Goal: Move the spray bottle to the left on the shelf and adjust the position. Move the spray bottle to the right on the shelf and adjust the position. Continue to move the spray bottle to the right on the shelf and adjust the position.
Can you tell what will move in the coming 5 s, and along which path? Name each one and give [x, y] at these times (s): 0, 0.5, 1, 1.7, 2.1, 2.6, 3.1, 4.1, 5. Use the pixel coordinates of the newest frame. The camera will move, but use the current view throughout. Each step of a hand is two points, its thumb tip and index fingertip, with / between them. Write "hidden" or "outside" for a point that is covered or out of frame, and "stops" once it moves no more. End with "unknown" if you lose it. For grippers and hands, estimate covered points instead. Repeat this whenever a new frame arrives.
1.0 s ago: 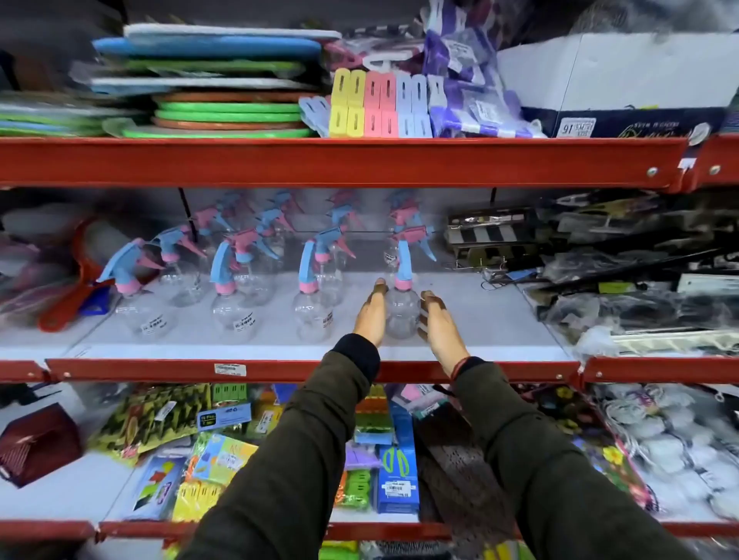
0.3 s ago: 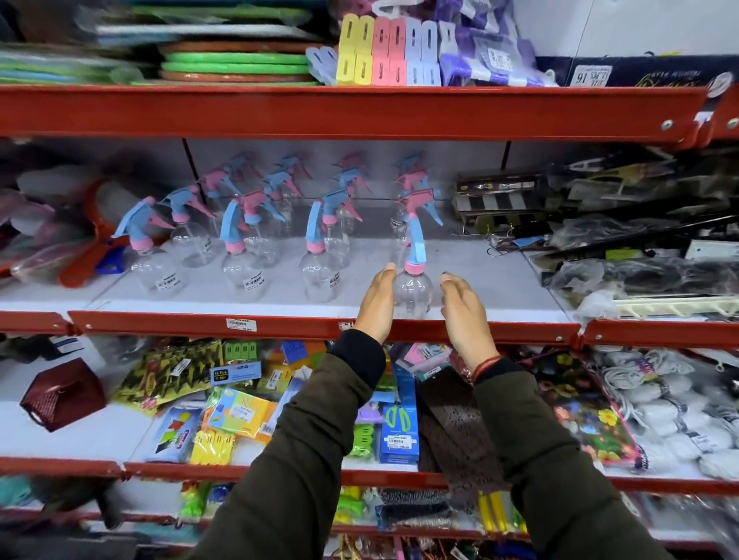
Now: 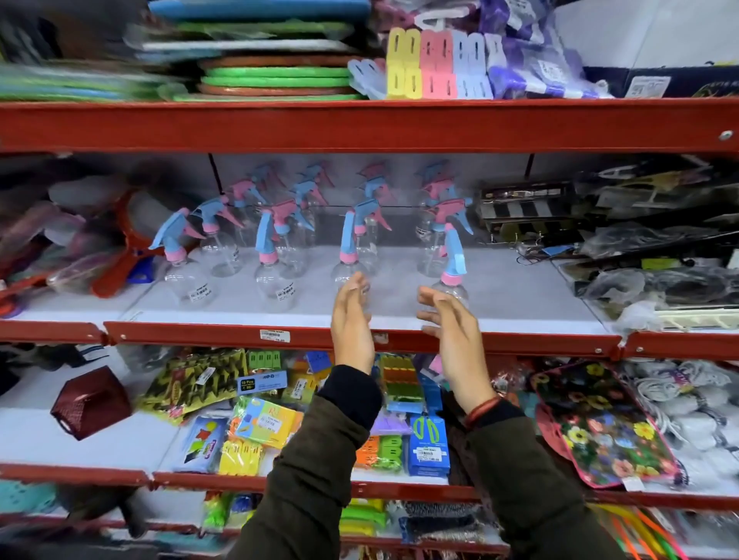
clear spray bottle with blue and pink head: [349, 266] [338, 267] [343, 284] stops
clear spray bottle with blue and pink head: [271, 268] [271, 268] [271, 268] [271, 268] [258, 270] [254, 280] stops
clear spray bottle with blue and pink head: [181, 266] [181, 266] [181, 266] [181, 266] [181, 266] [181, 266] [181, 266] [159, 277] [160, 279]
left hand: [355, 286]/[368, 273] [314, 255]/[331, 260] [318, 272]/[343, 277] [220, 270]/[227, 261] [227, 255]/[255, 268] [215, 269]/[249, 272] [117, 266]/[126, 253] [103, 269]/[131, 272] [131, 263]/[174, 269]
right hand: [441, 297]/[422, 291] [359, 265]/[348, 276] [360, 286]/[346, 291] [279, 284]/[281, 281] [259, 269]/[249, 280] [261, 286]/[255, 284] [186, 283]/[198, 278] [154, 267]/[173, 272] [148, 294]/[168, 288]

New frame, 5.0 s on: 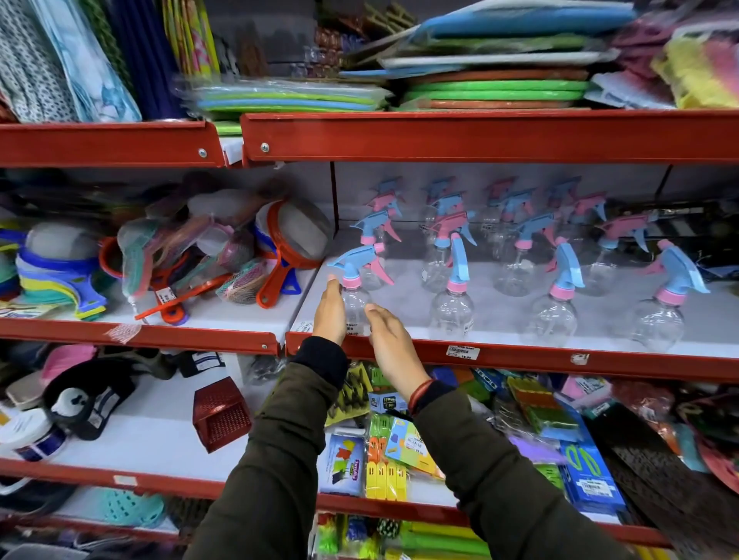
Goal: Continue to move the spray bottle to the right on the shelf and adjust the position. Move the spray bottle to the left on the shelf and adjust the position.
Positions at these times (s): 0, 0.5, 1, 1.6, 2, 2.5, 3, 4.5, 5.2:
left hand: [336, 275]/[348, 282] [395, 313]/[395, 293] [442, 295]/[434, 290] [440, 299]/[431, 291] [440, 296]/[430, 288] [543, 310]/[539, 290] [565, 287]/[552, 299] [684, 318]/[668, 299] [675, 294]/[648, 292]
right hand: [366, 307]/[366, 301] [460, 323]/[459, 303] [474, 303]/[466, 296] [477, 305]/[472, 297] [477, 312]/[474, 301] [607, 321]/[596, 299] [572, 313]/[547, 307] [724, 319]/[711, 301] [706, 326]/[685, 315]

